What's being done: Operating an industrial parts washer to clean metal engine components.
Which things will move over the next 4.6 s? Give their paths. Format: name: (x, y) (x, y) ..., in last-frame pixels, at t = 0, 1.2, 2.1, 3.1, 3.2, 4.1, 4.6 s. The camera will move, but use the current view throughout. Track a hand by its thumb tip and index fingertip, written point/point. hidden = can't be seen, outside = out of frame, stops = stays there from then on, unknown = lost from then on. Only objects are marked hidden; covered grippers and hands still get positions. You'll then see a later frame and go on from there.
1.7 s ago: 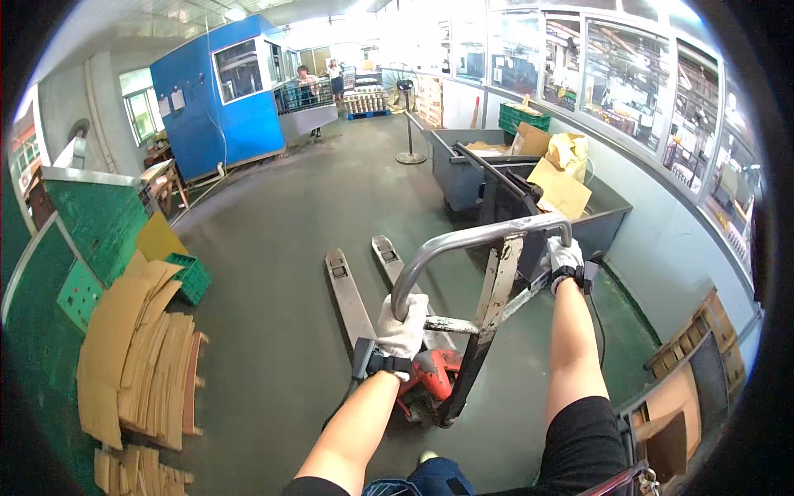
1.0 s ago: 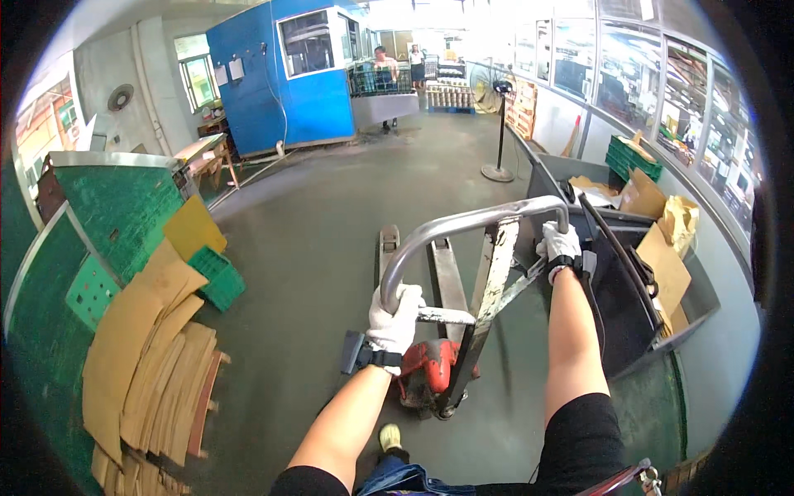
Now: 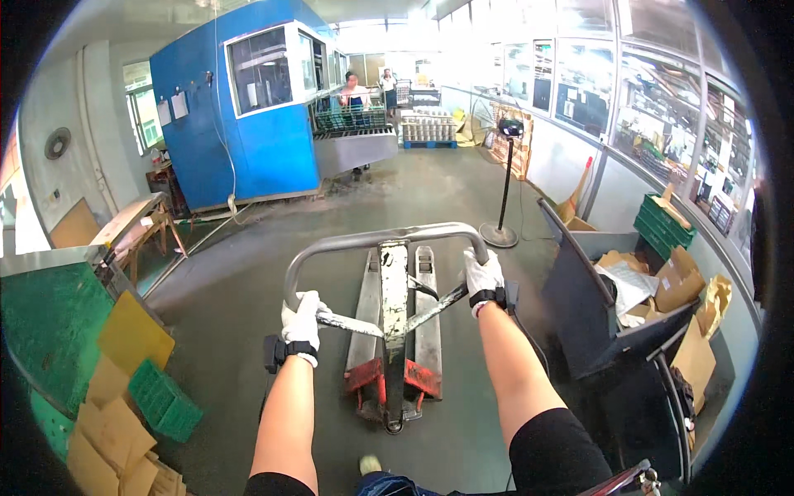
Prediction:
red pallet jack with metal handle: (395, 360) (381, 198) (403, 153) (418, 132) (418, 129) (428, 120) (429, 115)
left hand: (313, 293)/(308, 295) (349, 162)/(345, 164) (383, 132)/(381, 134) (402, 117)/(401, 118) (402, 116)/(401, 117) (415, 107)/(415, 108) (415, 104)/(413, 105)
right hand: (468, 255)/(474, 256) (425, 153)/(428, 156) (436, 129)/(437, 132) (441, 116)/(443, 117) (440, 115)/(441, 116) (447, 106)/(448, 107) (443, 103)/(444, 104)

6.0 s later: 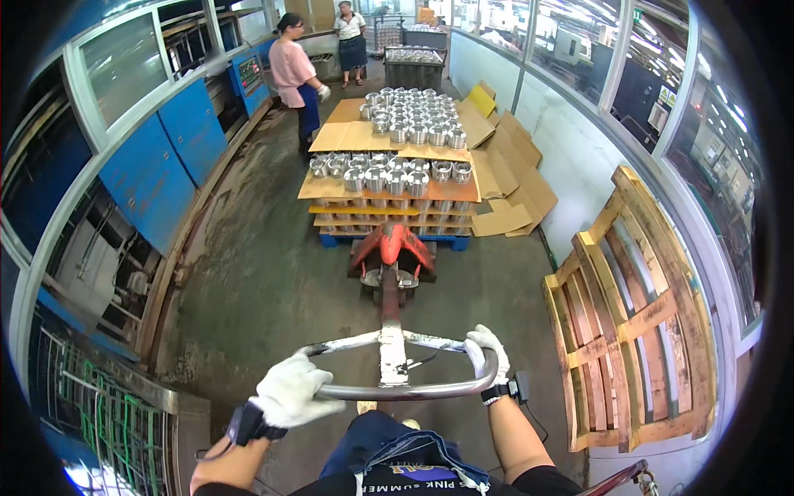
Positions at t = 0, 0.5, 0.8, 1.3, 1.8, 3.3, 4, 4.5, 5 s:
red pallet jack with metal handle: (391, 279) (379, 305) (374, 302) (375, 290) (384, 275) (388, 268) stops
left hand: (337, 405)/(327, 385) (357, 455)/(343, 451) (360, 454)/(351, 450) (357, 442)/(347, 439) (360, 443)/(348, 439) (358, 435)/(344, 424) (366, 442)/(350, 434) (361, 443)/(351, 439) (374, 444)/(364, 442)
right hand: (467, 348)/(475, 339) (438, 449)/(447, 447) (415, 452)/(428, 449) (417, 440)/(429, 435) (420, 445)/(434, 442) (417, 431)/(425, 427) (429, 431)/(435, 426) (425, 446)/(431, 443) (441, 442)/(446, 442)

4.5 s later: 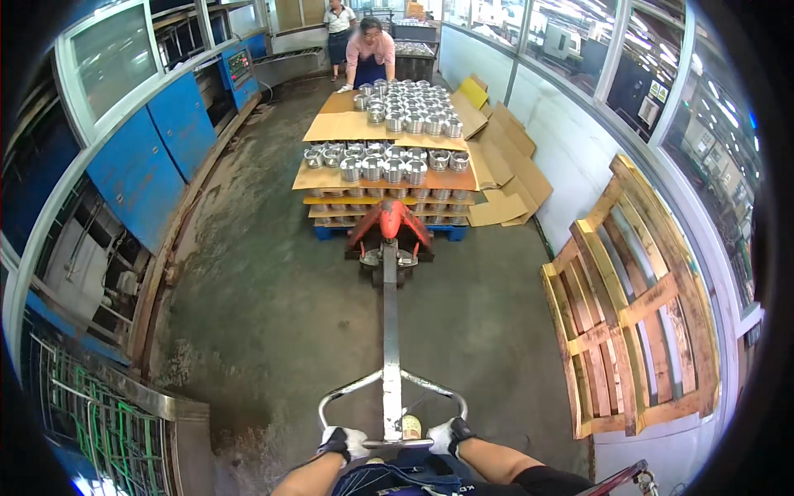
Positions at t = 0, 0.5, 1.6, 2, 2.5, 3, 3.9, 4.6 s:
red pallet jack with metal handle: (390, 265) (387, 264) (378, 264) (368, 262) (365, 266) (375, 252) (381, 250) (374, 262)
left hand: (368, 448)/(356, 443) (382, 448)/(371, 446) (353, 436)/(340, 430) (356, 440)/(346, 436) (356, 415)/(341, 413) (370, 349)/(343, 335) (359, 435)/(351, 437) (361, 433)/(345, 432)
right hand: (432, 447)/(437, 443) (450, 442)/(454, 442) (433, 433)/(441, 427) (428, 442)/(437, 436) (428, 411)/(439, 410) (440, 338)/(448, 325) (430, 441)/(441, 433) (428, 442)/(449, 424)

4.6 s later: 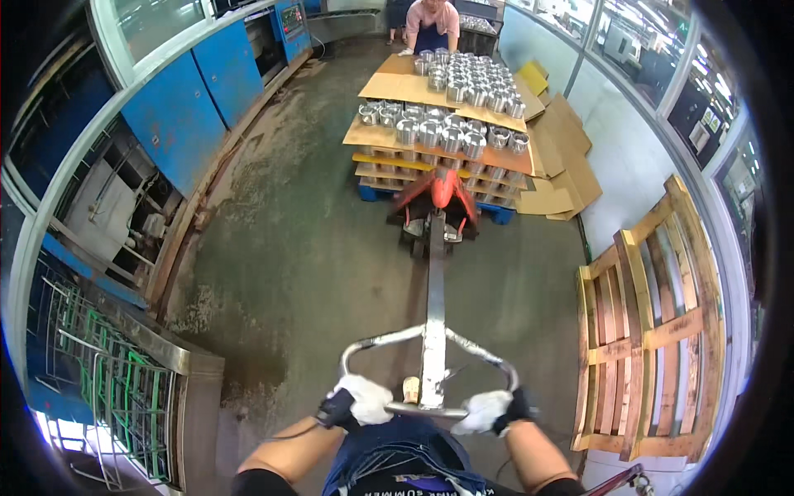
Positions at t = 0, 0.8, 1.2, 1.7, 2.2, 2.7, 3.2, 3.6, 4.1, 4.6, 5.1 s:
red pallet jack with metal handle: (437, 233) (441, 229) (442, 234) (447, 240) (437, 240) (438, 234) (438, 250) (437, 282) (419, 300) (383, 351) (359, 436)
blue pallet stacked with metal pistons: (439, 128) (439, 128) (439, 128) (439, 128) (439, 128) (439, 128) (444, 134) (450, 147) (434, 153) (410, 183) (381, 271)
left hand: (390, 414)/(372, 409) (415, 312)/(398, 302) (389, 407)/(376, 401) (394, 403)/(379, 403) (390, 420)/(380, 417) (380, 400)/(368, 394) (398, 352)/(381, 343) (386, 381)/(373, 375) (376, 393)/(366, 387) (331, 429)/(328, 422) outside/(308, 492)
right hand: (454, 432)/(477, 417) (503, 340)/(530, 318) (459, 427)/(482, 421) (457, 424)/(473, 419) (462, 430)/(476, 421) (457, 424)/(475, 409) (477, 379)/(501, 361) (465, 399)/(476, 390) (458, 411)/(470, 403) (414, 454)/(431, 447) outside

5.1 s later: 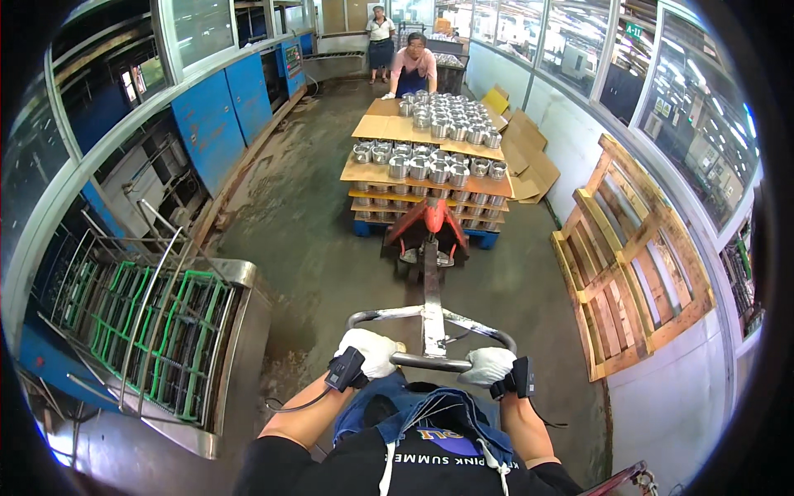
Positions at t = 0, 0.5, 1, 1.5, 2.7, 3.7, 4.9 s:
red pallet jack with metal handle: (431, 260) (425, 303) (415, 352) (406, 400) (429, 432) (431, 424) (426, 416)
blue pallet stacked with metal pistons: (431, 160) (411, 195) (401, 265) (416, 342) (402, 308) (415, 293) (424, 291)
left hand: (393, 359)/(384, 357) (380, 455)/(364, 443) outside outside (388, 404)/(371, 390) (387, 401)/(374, 383) (388, 395)/(373, 378)
right hand: (465, 377)/(473, 371) (452, 468)/(471, 459) outside/(508, 493) outside (615, 359)/(619, 352) (608, 372)/(613, 366) (606, 387)/(609, 380)

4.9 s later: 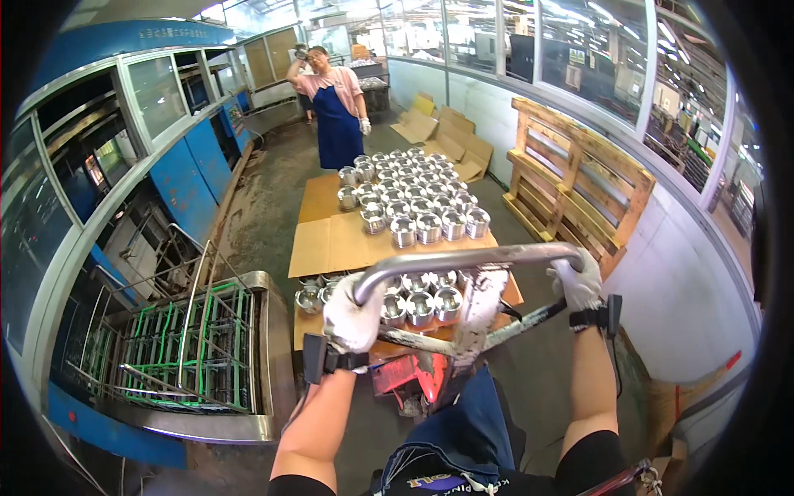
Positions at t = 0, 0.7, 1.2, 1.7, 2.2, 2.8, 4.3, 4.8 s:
red pallet jack with metal handle: (440, 370) (437, 372) (413, 386) (413, 386) (413, 386) hidden hidden hidden
left hand: (383, 287)/(370, 280) (398, 360)/(400, 360) (483, 426)/(466, 434) (537, 355)/(522, 361) (547, 285)/(532, 297) (526, 242)/(519, 251) (446, 151)/(440, 160) (415, 128)/(409, 136)
right hand: (558, 259)/(560, 256) (559, 287)/(561, 280) (565, 390)/(563, 394) (624, 206)/(623, 194) (577, 153)/(566, 144) (585, 94)/(584, 91) (451, 119)/(453, 124) (472, 161)/(474, 164)

